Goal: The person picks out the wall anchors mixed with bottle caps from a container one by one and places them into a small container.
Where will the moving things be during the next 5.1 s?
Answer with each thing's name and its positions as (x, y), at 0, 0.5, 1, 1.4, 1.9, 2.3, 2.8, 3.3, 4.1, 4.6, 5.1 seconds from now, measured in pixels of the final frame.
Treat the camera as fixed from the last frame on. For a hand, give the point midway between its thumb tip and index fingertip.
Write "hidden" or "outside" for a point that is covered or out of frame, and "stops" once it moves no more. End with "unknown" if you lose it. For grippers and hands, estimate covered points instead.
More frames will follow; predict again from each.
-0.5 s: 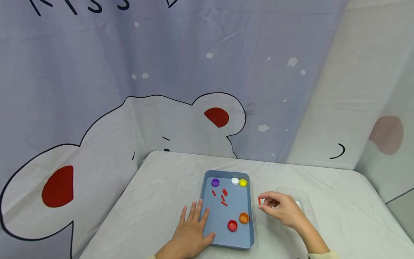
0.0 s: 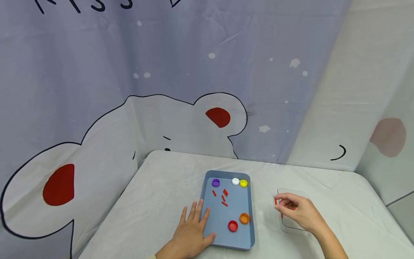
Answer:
red wall anchor: (276, 202) (290, 202) (295, 204) (291, 219) stops
right hand: (272, 202) (286, 202) (291, 204) (292, 203) (284, 201) (271, 199) (257, 196) (244, 196) (229, 198) (223, 203) (222, 205)

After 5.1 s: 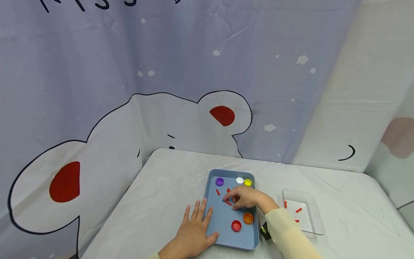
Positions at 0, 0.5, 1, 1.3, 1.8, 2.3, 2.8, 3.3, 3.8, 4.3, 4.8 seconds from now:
red wall anchor: (228, 203) (228, 203) (229, 204) (229, 204) (232, 199) (241, 199) (253, 201) (265, 201) (277, 201) (289, 203) (300, 205)
right hand: (226, 204) (226, 204) (226, 205) (226, 204) (229, 200) (237, 200) (249, 201) (260, 201) (272, 201) (284, 203) (294, 205)

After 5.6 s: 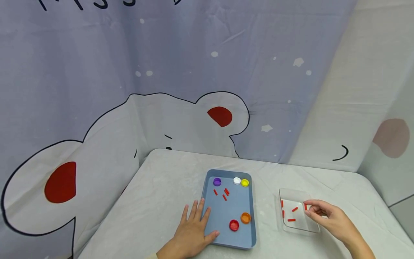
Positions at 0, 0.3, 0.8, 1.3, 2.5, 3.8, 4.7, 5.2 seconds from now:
red wall anchor: (305, 207) (307, 207) (296, 219) stops
right hand: (302, 206) (303, 206) (295, 202) (274, 198) (240, 193) (222, 197) stops

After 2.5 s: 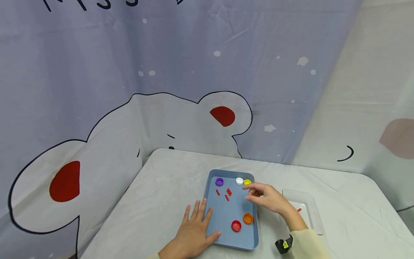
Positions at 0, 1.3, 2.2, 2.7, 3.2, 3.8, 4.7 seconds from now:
red wall anchor: (227, 198) (227, 198) (227, 198) (227, 198) (228, 199) (229, 198) (243, 196)
right hand: (242, 193) (225, 197) (224, 198) (225, 199) (224, 199) (226, 198) (240, 197)

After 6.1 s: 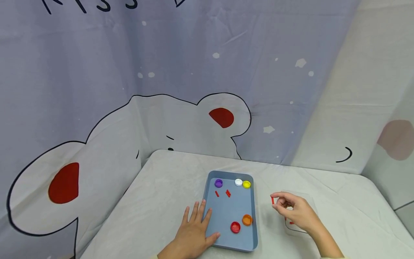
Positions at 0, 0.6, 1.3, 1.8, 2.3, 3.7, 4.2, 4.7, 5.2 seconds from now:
red wall anchor: (273, 201) (291, 204) (300, 204) (297, 200) (287, 204) stops
right hand: (268, 201) (287, 203) (295, 203) (293, 199) (292, 197) (250, 188) (237, 187) (230, 189) (227, 192)

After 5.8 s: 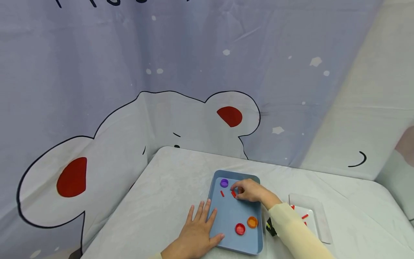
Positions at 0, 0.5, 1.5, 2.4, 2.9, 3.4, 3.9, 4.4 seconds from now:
red wall anchor: (234, 193) (235, 193) (239, 190) (262, 193) (277, 195) (290, 198) (302, 201) (306, 201)
right hand: (231, 193) (232, 193) (237, 189) (258, 193) (272, 195) (284, 197) (297, 200) (302, 201)

